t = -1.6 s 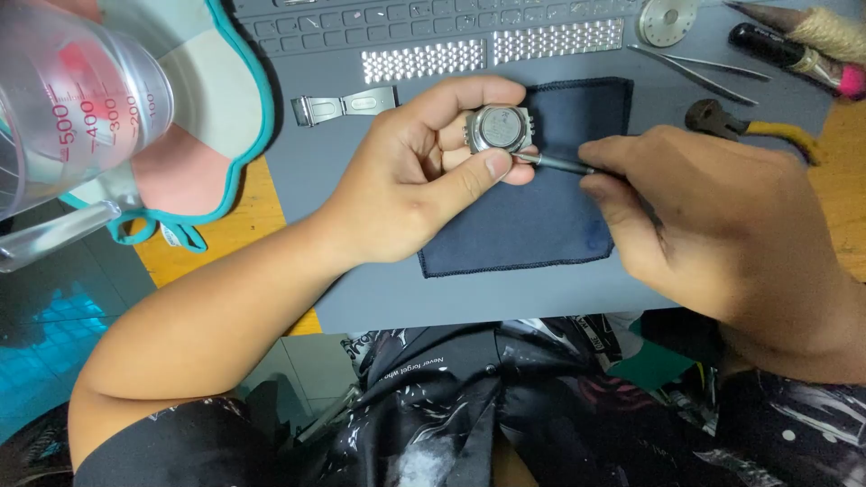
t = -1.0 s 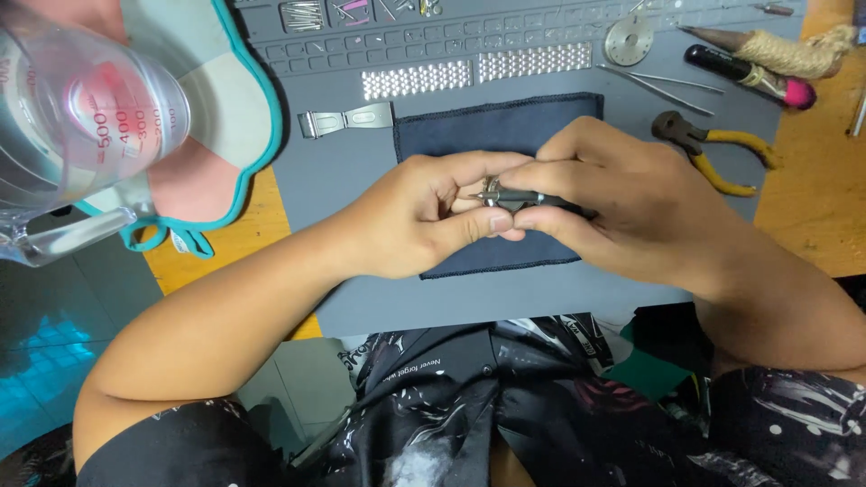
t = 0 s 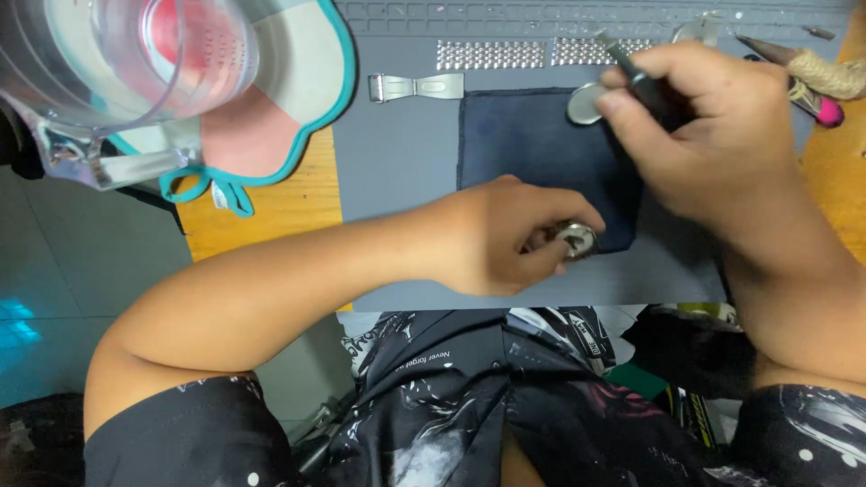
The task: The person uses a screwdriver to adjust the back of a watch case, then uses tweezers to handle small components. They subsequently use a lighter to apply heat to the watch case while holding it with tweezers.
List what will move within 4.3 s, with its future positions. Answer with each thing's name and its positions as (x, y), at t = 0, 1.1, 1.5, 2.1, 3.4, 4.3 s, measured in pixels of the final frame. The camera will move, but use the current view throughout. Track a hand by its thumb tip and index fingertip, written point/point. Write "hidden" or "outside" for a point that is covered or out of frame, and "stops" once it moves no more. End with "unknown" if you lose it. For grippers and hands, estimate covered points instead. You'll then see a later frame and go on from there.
silver watch case: (574, 239) (583, 136) (578, 109) (560, 90) (550, 96) (582, 139)
round metal case back: (586, 104) (429, 112) stops
white plastic spacer ring: hidden (582, 136) (575, 111) (556, 92) (539, 107) (566, 153)
watch movement with dial: hidden hidden hidden hidden (549, 91) (586, 131)
black precision screwdriver: (647, 89) (667, 79) (720, 174) (619, 164) (614, 155) (618, 184)
small screwdriver bit: (604, 38) (634, 29) (666, 53) (569, 125) (560, 127) hidden
left hand: (562, 242)/(593, 245) (581, 176)/(602, 109) (570, 136)/(589, 77) (554, 110)/(565, 57) (547, 110)/(564, 67) (559, 129)/(591, 112)
right hand: (610, 93)/(617, 76) (676, 104)/(686, 47) (740, 154)/(687, 130) (633, 187)/(606, 140) (628, 166)/(601, 129) (598, 164)/(586, 151)

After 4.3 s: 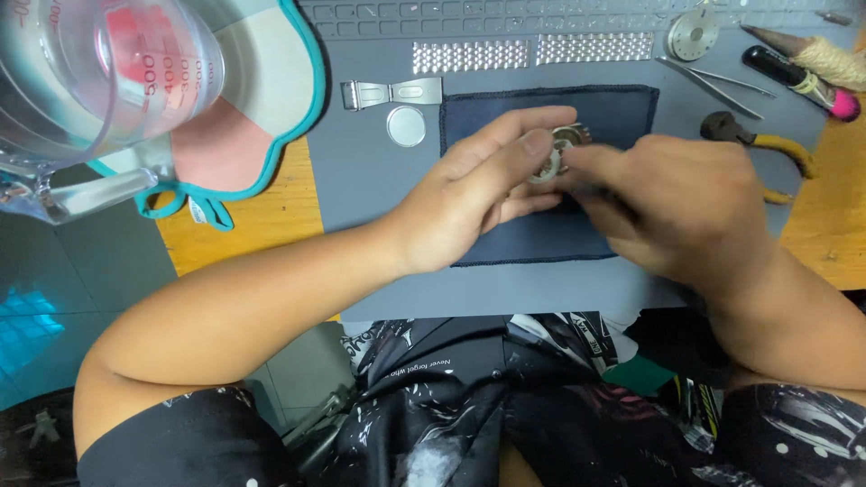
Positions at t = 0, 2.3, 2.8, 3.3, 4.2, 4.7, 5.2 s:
silver watch case: (564, 149) (568, 161) (565, 164) (563, 153) (546, 123) (546, 142) (540, 137)
white plastic spacer ring: (548, 164) (371, 148) stops
watch movement with dial: (568, 141) (568, 159) (565, 162) (563, 151) hidden hidden hidden
black precision screwdriver: (606, 193) hidden hidden hidden (602, 134) (586, 149) (579, 151)
left hand: (537, 141)/(576, 117) (560, 174)/(591, 143) (557, 177)/(589, 146) (553, 161)/(588, 122) (543, 136)/(554, 107) (555, 152)/(576, 121) (552, 148)/(568, 122)

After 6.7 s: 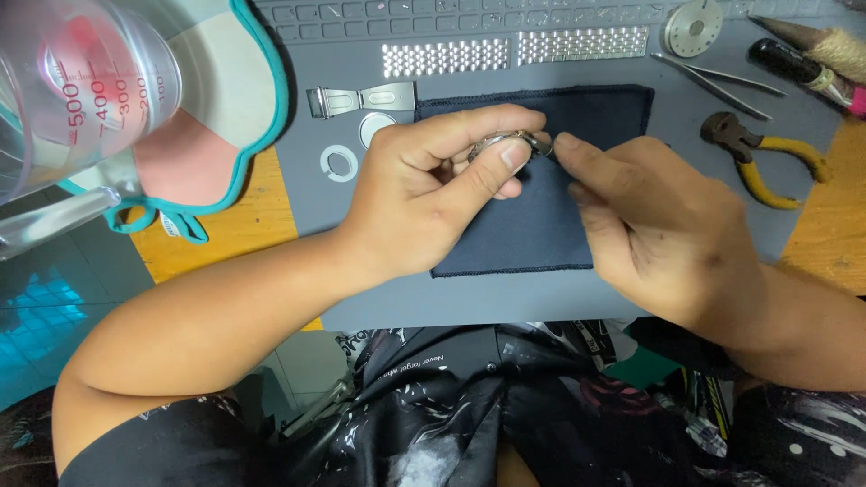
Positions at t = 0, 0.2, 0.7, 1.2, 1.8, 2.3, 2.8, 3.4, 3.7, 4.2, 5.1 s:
silver watch case: (506, 146) (511, 149) (503, 146) (501, 149) (505, 163) (508, 155) (531, 195) (529, 237) (527, 273) (531, 277) (546, 172)
black precision screwdriver: (552, 152) (549, 146) (554, 157) (552, 156) (556, 168) (552, 161) (636, 159) (703, 47) (465, 115) (363, 145) (592, 159)
left hand: (516, 156)/(534, 122) (523, 159)/(540, 129) (518, 156)/(535, 120) (519, 157)/(536, 130) (524, 170)/(539, 158) (518, 161)/(537, 143) (548, 211)/(561, 124) (546, 262)/(564, 239) (541, 293)/(565, 286) (545, 313)/(569, 277) (533, 203)/(566, 115)
right hand: (587, 186)/(564, 153) (582, 189)/(561, 153) (590, 187)/(569, 155) (596, 184)/(569, 155) (604, 191)/(571, 166) (584, 188)/(565, 162) (569, 192)/(581, 159) (617, 51)/(636, 55) (428, 140)/(430, 132) (357, 171)/(354, 145) (559, 177)/(566, 148)

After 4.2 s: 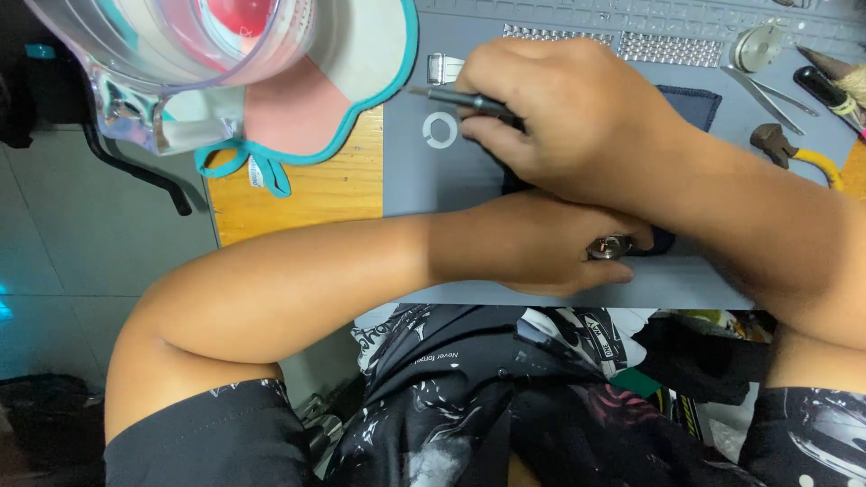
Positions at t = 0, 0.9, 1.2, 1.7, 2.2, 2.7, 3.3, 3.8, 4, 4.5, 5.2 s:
silver watch case: (609, 248) (604, 145) (605, 146) (599, 138) (601, 139) (594, 147) (598, 151) (596, 194) stops
watch movement with dial: hidden hidden hidden hidden hidden (663, 151) (724, 114) (725, 101) (710, 118) (668, 160) (642, 94)
black precision screwdriver: (487, 106) (683, 139) (665, 134) (681, 137) (710, 133) (721, 153) (783, 119) (784, 98) (772, 102) (713, 122) (747, 117)
left hand: (627, 277)/(643, 249) (632, 172)/(668, 99) (624, 170)/(655, 110) (621, 160)/(654, 103) (639, 157)/(660, 115) (642, 156)/(662, 124) (618, 157)/(660, 126) (642, 195)/(662, 172) (652, 182)/(669, 143) (673, 188)/(718, 124) (625, 100)/(669, 96)
right hand: (474, 130)/(480, 104) (658, 151)/(661, 129) (661, 152)/(669, 127) (667, 145)/(677, 119) (682, 140)/(686, 135) (695, 147)/(676, 134) (747, 121)/(737, 113) (756, 108)/(750, 101) (728, 122)/(733, 117) (675, 154)/(666, 155) (712, 131)/(707, 106)

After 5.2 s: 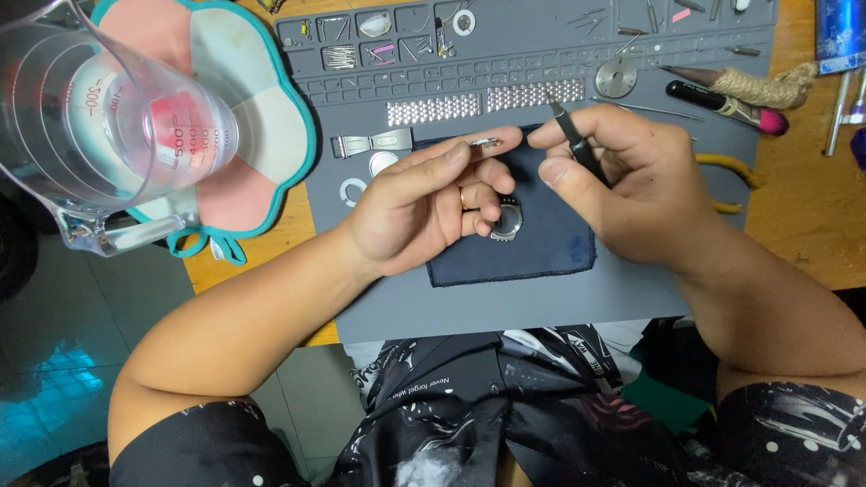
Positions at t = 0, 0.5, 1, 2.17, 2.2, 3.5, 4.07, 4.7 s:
silver watch case: (505, 219) (505, 219) (505, 219) (508, 222) (510, 223) (491, 209) (491, 211) (504, 176)
watch movement with dial: (484, 142) (506, 190) (381, 218) (380, 215) (380, 215) (380, 215) (380, 215) hidden
black precision screwdriver: (579, 146) (576, 151) (614, 127) (559, 163) (551, 167) (540, 197) stops
left hand: (463, 152)/(515, 138) (515, 208)/(515, 171) (362, 232)/(390, 206) (506, 226)/(498, 221) (507, 226)/(503, 223) (483, 207)/(471, 218) (484, 208)/(470, 222) (487, 190)/(493, 180)
right hand: (548, 163)/(539, 143) (531, 184)/(530, 156) (547, 152)/(548, 127) (549, 176)/(537, 153) (547, 183)/(537, 157) (511, 205)/(521, 216) (510, 205)/(525, 227) (532, 175)/(532, 172)

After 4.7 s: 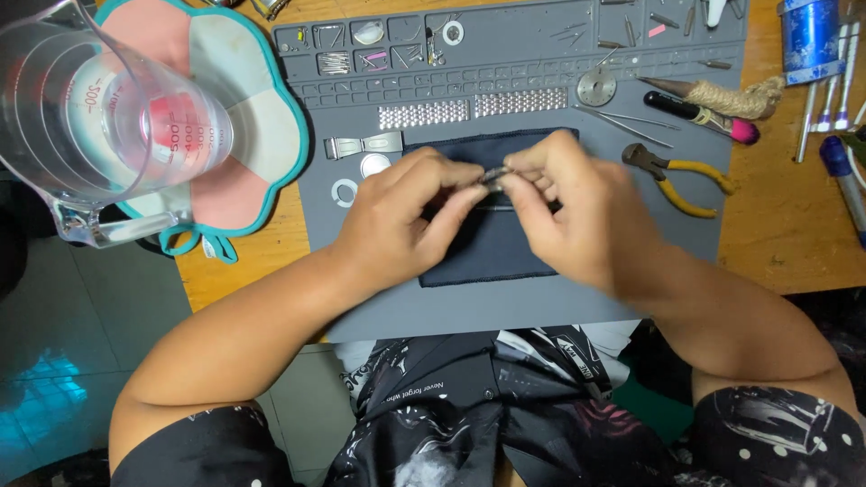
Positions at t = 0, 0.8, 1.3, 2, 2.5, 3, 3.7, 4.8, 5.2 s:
silver watch case: (492, 177) (488, 202) (498, 206) (494, 199) (501, 199) (508, 207) stops
metal tweezers: (626, 122) (626, 122) (626, 122) (673, 74) (544, 113) (535, 131) (532, 129) (552, 133) (549, 134)
left hand: (476, 188)/(481, 179) (499, 235)/(504, 166) (502, 235)/(511, 174) (498, 239)/(499, 161) (504, 237)/(507, 164) (511, 239)/(513, 173) (498, 219)/(512, 176) (484, 198)/(512, 193) (490, 200)/(512, 185)
right hand: (518, 176)/(518, 173) (711, 156)/(712, 141) (609, 206)/(599, 191) (662, 98)/(662, 79) (547, 115)/(535, 119) (538, 128)/(537, 143) (538, 128)/(526, 142) (545, 140)/(542, 136) (547, 134)/(546, 137)

